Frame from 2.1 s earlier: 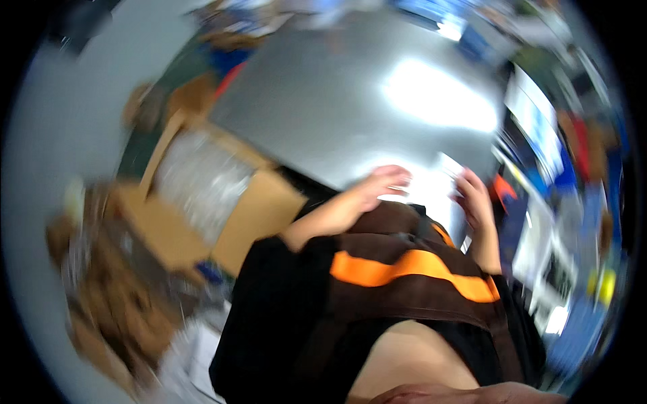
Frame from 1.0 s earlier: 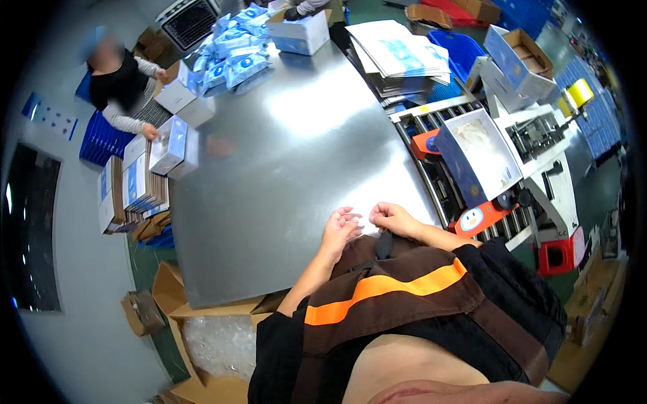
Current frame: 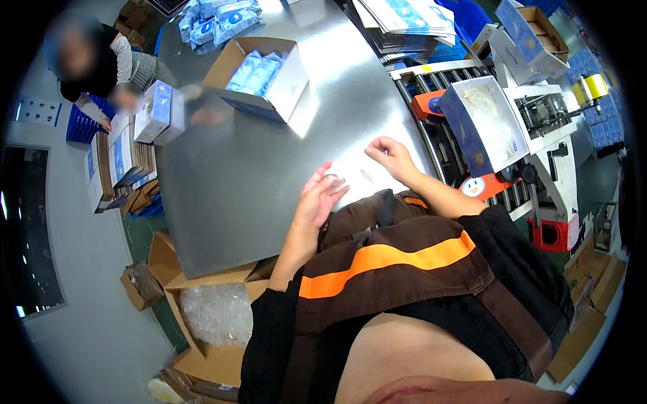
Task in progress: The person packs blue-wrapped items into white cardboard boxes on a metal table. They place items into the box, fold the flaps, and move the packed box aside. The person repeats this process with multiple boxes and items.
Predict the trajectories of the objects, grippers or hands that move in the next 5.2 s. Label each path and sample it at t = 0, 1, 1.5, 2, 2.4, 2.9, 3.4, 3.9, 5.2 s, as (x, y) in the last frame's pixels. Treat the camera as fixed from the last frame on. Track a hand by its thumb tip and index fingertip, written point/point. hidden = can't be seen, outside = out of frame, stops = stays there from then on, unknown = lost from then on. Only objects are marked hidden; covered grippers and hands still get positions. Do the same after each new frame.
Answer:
white cardboard box of blue packs: (258, 79) (337, 164) (331, 163) (332, 164) (332, 159) (330, 159) (329, 158) (329, 159) (337, 150)
left hand: (329, 179)/(330, 164) (299, 142)/(294, 144) (336, 190)/(323, 184) (283, 214)/(273, 207) (359, 204)/(323, 200) (360, 203)/(328, 202) (353, 203)/(324, 196) (352, 202)/(326, 196) (348, 206)/(322, 193)
right hand: (362, 152)/(365, 152) (387, 164)/(386, 163) (344, 153)/(339, 143) (350, 170)/(356, 163) (343, 162)/(358, 161) (345, 167)/(360, 162) (364, 164)/(364, 157) (353, 155)/(351, 148) (349, 165)/(348, 162)

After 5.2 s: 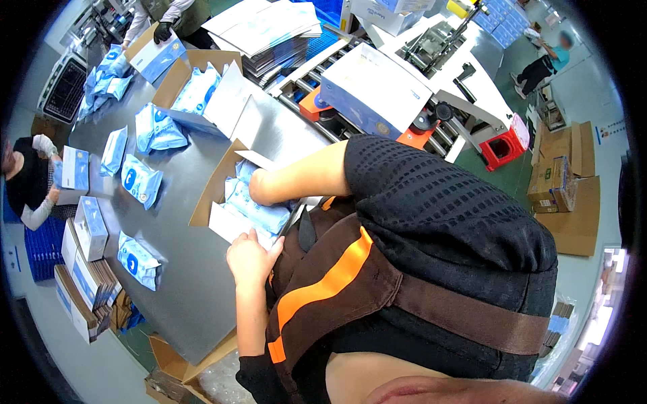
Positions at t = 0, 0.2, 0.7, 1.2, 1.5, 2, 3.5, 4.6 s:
white cardboard box of blue packs: (246, 197) (249, 202) (252, 203) (253, 210) (253, 208) (314, 166) hidden hidden
white cardboard box of blue packs: (202, 93) (202, 93) (202, 93) (202, 93) (202, 93) (202, 93) (280, 178) (284, 177)
left hand: (281, 241)/(253, 241) (284, 239)/(257, 239) (270, 216)/(254, 228) (262, 231)/(245, 243) (247, 239)/(234, 250) (303, 189)/(295, 201) (275, 197)/(263, 183) (262, 185)/(251, 170)
right hand: (269, 201)/(268, 198) (260, 194)/(259, 189) (257, 201)/(261, 194) (253, 209)/(239, 199) (254, 212)/(240, 198) (314, 172)/(305, 150) (308, 198)/(295, 189) (378, 73)/(374, 71)

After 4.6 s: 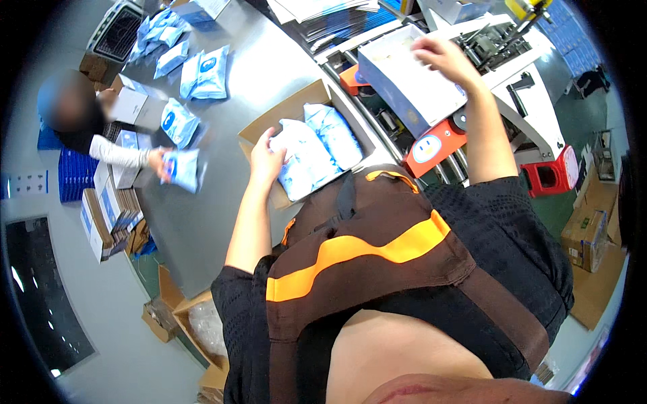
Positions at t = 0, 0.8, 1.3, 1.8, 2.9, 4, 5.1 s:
white cardboard box of blue packs: (306, 144) (305, 144) (305, 145) (308, 145) (311, 148) (373, 118) hidden
white cardboard box of blue packs: (202, 9) (202, 9) (202, 9) (202, 9) (202, 9) (202, 9) (306, 141)
left hand: (282, 148)/(275, 132) (295, 158)/(285, 145) (286, 151)/(287, 146) (294, 160)/(295, 143) (304, 148)/(304, 137) (302, 81)/(289, 55) (279, 130)/(283, 126)
right hand: (417, 56)/(414, 54) (320, 149)/(318, 144) (333, 148)/(325, 127) (439, 70)/(437, 64) (290, 106)/(283, 95) (416, 83)/(418, 66) (398, 77)/(402, 71)

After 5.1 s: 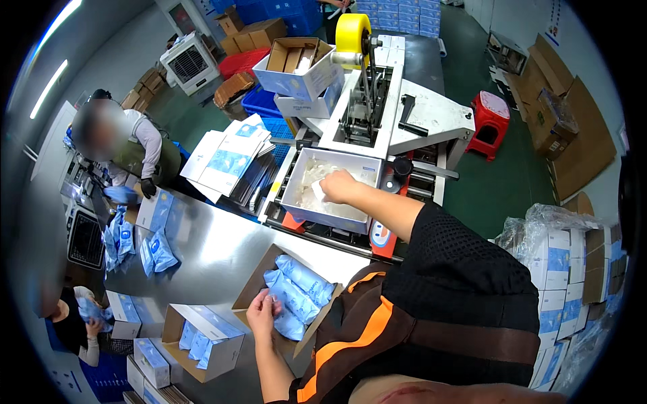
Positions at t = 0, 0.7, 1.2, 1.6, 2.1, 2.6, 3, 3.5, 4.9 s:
white cardboard box of blue packs: (290, 298) (288, 300) (286, 301) (283, 297) (285, 300) (308, 272) (321, 261) (321, 259) hidden
white cardboard box of blue packs: (202, 341) (202, 341) (202, 341) (202, 341) (202, 341) (202, 341) (202, 341) (202, 341) (283, 310)
left hand: (268, 296)/(269, 291) (277, 304)/(269, 298) (295, 333)/(257, 331) (323, 319)/(294, 306) (298, 302)/(287, 296) (340, 298)/(303, 278) (358, 272)/(320, 255) (357, 268)/(323, 254) (309, 303)/(306, 291)
right hand: (323, 199)/(322, 192) (283, 280)/(283, 279) (292, 270)/(291, 266) (294, 288)/(302, 280) (282, 290)/(269, 280) (322, 276)/(307, 266) (318, 239)/(310, 234) (331, 256)/(319, 244) (334, 207)/(333, 208)

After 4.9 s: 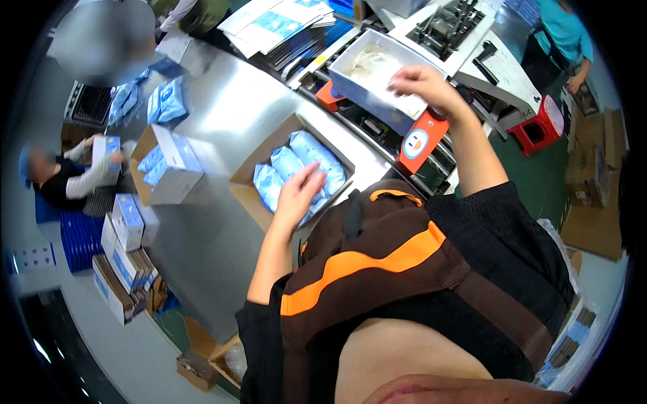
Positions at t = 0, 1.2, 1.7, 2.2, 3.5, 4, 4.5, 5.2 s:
white cardboard box of blue packs: (291, 174) (283, 176) (302, 174) (345, 137) hidden hidden hidden hidden
white cardboard box of blue packs: (172, 50) (172, 50) (172, 50) (172, 50) (172, 50) (172, 50) (252, 115) (256, 113)
white cardboard box of blue packs: (165, 165) (165, 165) (165, 165) (165, 165) (165, 165) (165, 165) (159, 163) (208, 196)
left hand: (320, 178)/(320, 165) (308, 185)/(290, 186) (310, 204)/(290, 175) (380, 173)/(348, 136) unknown
right hand: (392, 88)/(389, 90) (294, 150)/(282, 143) (317, 180)/(306, 163) (375, 141)/(363, 124) unknown

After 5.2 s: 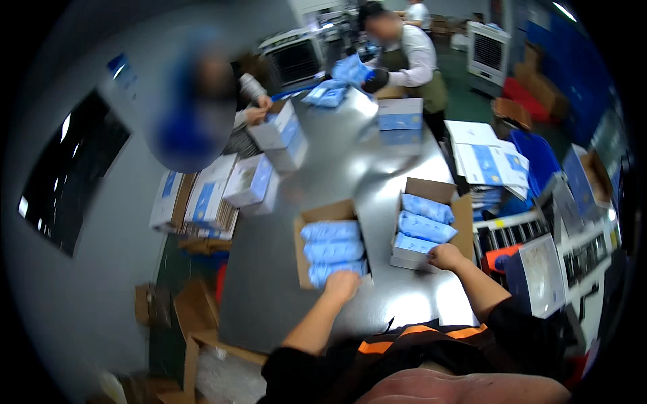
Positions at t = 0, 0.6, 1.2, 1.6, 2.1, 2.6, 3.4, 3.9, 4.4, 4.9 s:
white cardboard box of blue packs: (429, 224) (414, 284) (435, 286) (428, 287) (454, 299) (449, 294) (435, 297) (431, 291) (440, 298) (432, 289)
white cardboard box of blue packs: (332, 245) (313, 271) stops
left hand: (359, 282)/(353, 281) (367, 315)/(355, 301) (391, 278)/(392, 273) (382, 293)/(381, 284) (453, 308)/(452, 282) (419, 298)/(417, 295) (414, 295)/(418, 284) (420, 306)/(422, 296) (392, 338)/(412, 308) (430, 339)/(424, 309)
right hand: (427, 262)/(431, 259) (433, 258)/(440, 238) (471, 292)/(471, 292) (523, 290)/(525, 271) (525, 282)/(514, 282) (523, 270)/(522, 259) (454, 290)/(452, 283) (429, 283)/(429, 280) (471, 293)/(464, 290) (445, 302)/(440, 297)

